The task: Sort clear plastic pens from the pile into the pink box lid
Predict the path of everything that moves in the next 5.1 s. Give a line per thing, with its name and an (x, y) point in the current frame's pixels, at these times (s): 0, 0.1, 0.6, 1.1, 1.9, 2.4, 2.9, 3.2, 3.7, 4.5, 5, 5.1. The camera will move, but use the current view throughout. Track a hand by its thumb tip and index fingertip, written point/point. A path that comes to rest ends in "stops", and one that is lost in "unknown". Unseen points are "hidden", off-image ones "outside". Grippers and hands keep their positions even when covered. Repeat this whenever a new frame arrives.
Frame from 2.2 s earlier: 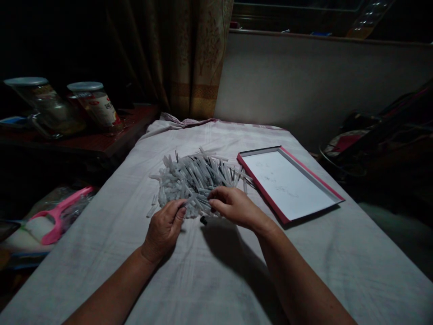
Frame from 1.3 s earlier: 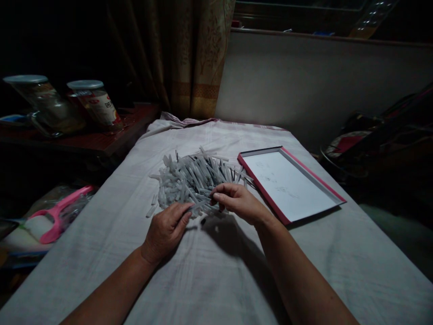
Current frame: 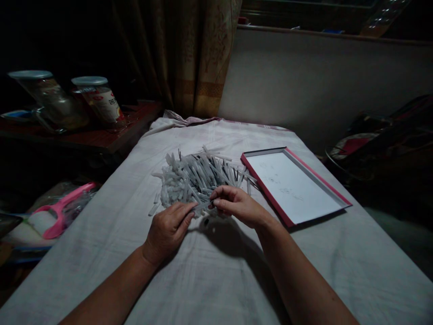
clear plastic pen: (204, 203) (203, 203) (202, 203) (203, 204) (203, 204) (204, 205) (203, 206) (204, 207) (213, 220) (212, 223) (206, 229) (205, 229)
left hand: (192, 215)/(197, 204) (192, 215)/(197, 204) (192, 214)/(197, 204) (193, 215)/(198, 206) (193, 215)/(198, 207) (194, 217)/(198, 208) (193, 215)/(198, 207) (193, 216)/(199, 208) (205, 229)/(210, 220) (163, 216)/(159, 215) (157, 216)/(157, 211) (157, 217)/(160, 214)
right hand: (211, 205)/(213, 200) (210, 205)/(212, 200) (213, 203)/(207, 202) (211, 203)/(210, 204) (213, 204)/(212, 207) (212, 205)/(213, 210) (210, 199)/(219, 215) (211, 203)/(218, 214) (218, 217)/(224, 237) (235, 225)/(230, 230) (235, 235)/(231, 228) (234, 236)/(230, 228)

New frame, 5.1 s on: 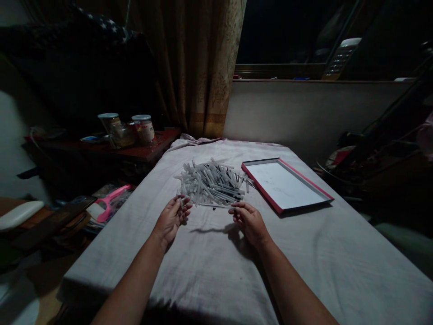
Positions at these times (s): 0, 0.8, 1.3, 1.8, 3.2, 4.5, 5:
clear plastic pen: (214, 205) (207, 208) (207, 212) (207, 212) hidden hidden (253, 173)
thin pen ink refill: hidden hidden hidden hidden hidden (246, 185) (228, 172)
left hand: (182, 198)/(183, 198) (193, 202)/(191, 205) (196, 203)/(196, 207) (197, 203)/(196, 207) (180, 193)/(180, 195) (194, 200)/(197, 197) (194, 199)/(196, 195)
right hand: (234, 208)/(232, 206) (226, 210)/(225, 209) (222, 218)/(218, 219) (222, 219)/(216, 221) (252, 179)/(250, 178) (249, 183)/(246, 185) (225, 169)/(229, 173)

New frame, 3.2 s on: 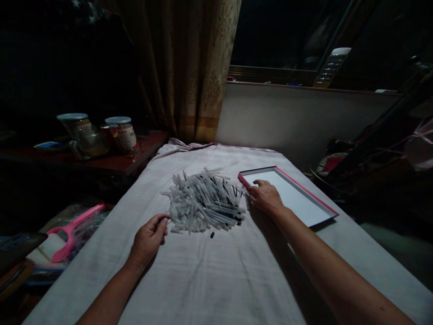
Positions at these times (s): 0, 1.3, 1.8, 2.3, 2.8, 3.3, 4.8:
small black pen end plug: (212, 235) (212, 235) (212, 235) (212, 235) (216, 221) (220, 206) hidden
thin pen ink refill: hidden (245, 200) (230, 193) (210, 208) hidden hidden hidden
left hand: (169, 219)/(169, 219) (187, 228)/(190, 222) (186, 227)/(189, 220) (187, 227)/(190, 221) (186, 227)/(189, 221) (184, 228)/(187, 222) (186, 231)/(193, 223)
right hand: (251, 193)/(249, 191) (249, 198)/(245, 200) (227, 192)/(230, 194) (216, 205)/(216, 204) (216, 234)/(213, 237) (219, 207)/(219, 209) (214, 216)/(221, 228)

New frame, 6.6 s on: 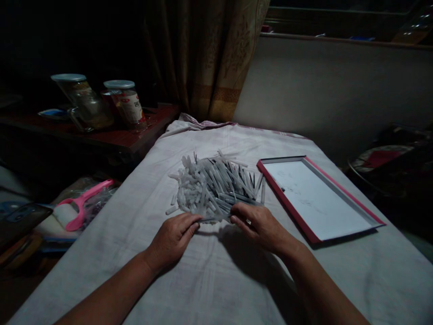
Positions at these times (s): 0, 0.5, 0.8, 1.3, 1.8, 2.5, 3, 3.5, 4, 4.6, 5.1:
clear plastic pen: (216, 218) (215, 219) (217, 222) (222, 230) (234, 226) (220, 233) (221, 235) (220, 247) (226, 229) (275, 175) hidden
left hand: (196, 225)/(203, 219) (197, 226)/(204, 220) (199, 229)/(207, 222) (204, 235)/(213, 226) (169, 211)/(167, 208) (191, 234)/(193, 228) (194, 238)/(198, 229) (203, 248)/(207, 245) (204, 240)/(204, 227) (200, 227)/(196, 225) (201, 228)/(197, 226)
right hand: (231, 217)/(233, 223) (230, 216)/(239, 233) (231, 219)/(239, 236) (236, 229)/(237, 244) (257, 236)/(253, 234) (251, 244)/(244, 237) (249, 244)/(241, 236) (239, 254)/(231, 255) (256, 234)/(247, 233) (282, 180)/(278, 181) (273, 179)/(268, 176)

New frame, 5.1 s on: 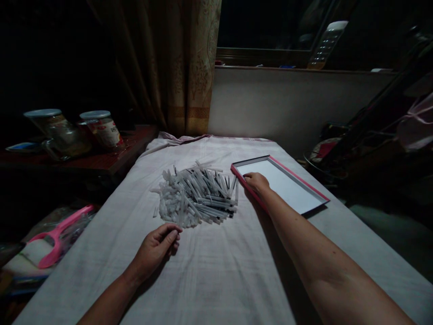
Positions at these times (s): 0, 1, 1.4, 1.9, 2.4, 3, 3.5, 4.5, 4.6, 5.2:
clear plastic pen barrel: hidden (233, 180) (190, 227) (185, 224) (184, 222) (185, 222) (183, 223) (188, 227) (191, 227) (197, 231)
thin pen ink refill: hidden hidden hidden hidden (231, 197) (195, 216) hidden hidden hidden hidden
left hand: (180, 232)/(178, 233) (179, 233)/(179, 233) (179, 240)/(182, 226) (173, 233)/(176, 225) (172, 232)/(176, 224) (173, 234)/(177, 225) (171, 233)/(176, 223) (175, 235)/(180, 227) (177, 237)/(183, 229) (180, 240)/(187, 230)
right hand: (245, 180)/(242, 178) (241, 186)/(239, 185) (204, 223)/(198, 224) (216, 199)/(210, 201) (237, 189)/(235, 194) (203, 223)/(195, 211) (200, 224)/(199, 222) (213, 227)/(214, 228) (213, 230)/(212, 229) (213, 233)/(209, 230)

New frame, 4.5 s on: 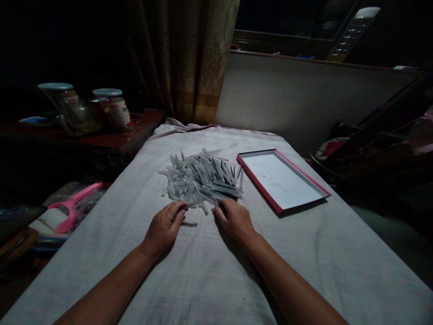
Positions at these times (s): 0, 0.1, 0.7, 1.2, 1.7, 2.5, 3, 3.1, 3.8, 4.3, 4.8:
clear plastic pen barrel: (196, 205) (198, 205) (204, 209) (187, 195) (183, 193) (186, 197) (189, 199) (193, 204) (204, 210) stops
small black pen end plug: hidden hidden hidden hidden hidden hidden hidden (237, 199) (217, 207) (217, 209) (217, 211)
left hand: (184, 211)/(188, 205) (186, 212)/(190, 207) (188, 216)/(194, 208) (176, 207)/(179, 201) (171, 204)/(173, 199) (177, 207)/(180, 201) (180, 209)/(182, 203) (182, 211)/(186, 205) (189, 219)/(196, 211) stops
right hand: (217, 208)/(218, 210) (218, 210)/(217, 210) (219, 212)/(215, 209) (220, 209)/(218, 204) (239, 201)/(233, 198) (241, 201)/(234, 196) (238, 197)/(236, 197) (238, 196)/(237, 197) (220, 206)/(219, 207) (220, 212)/(216, 210) (219, 212)/(215, 211)

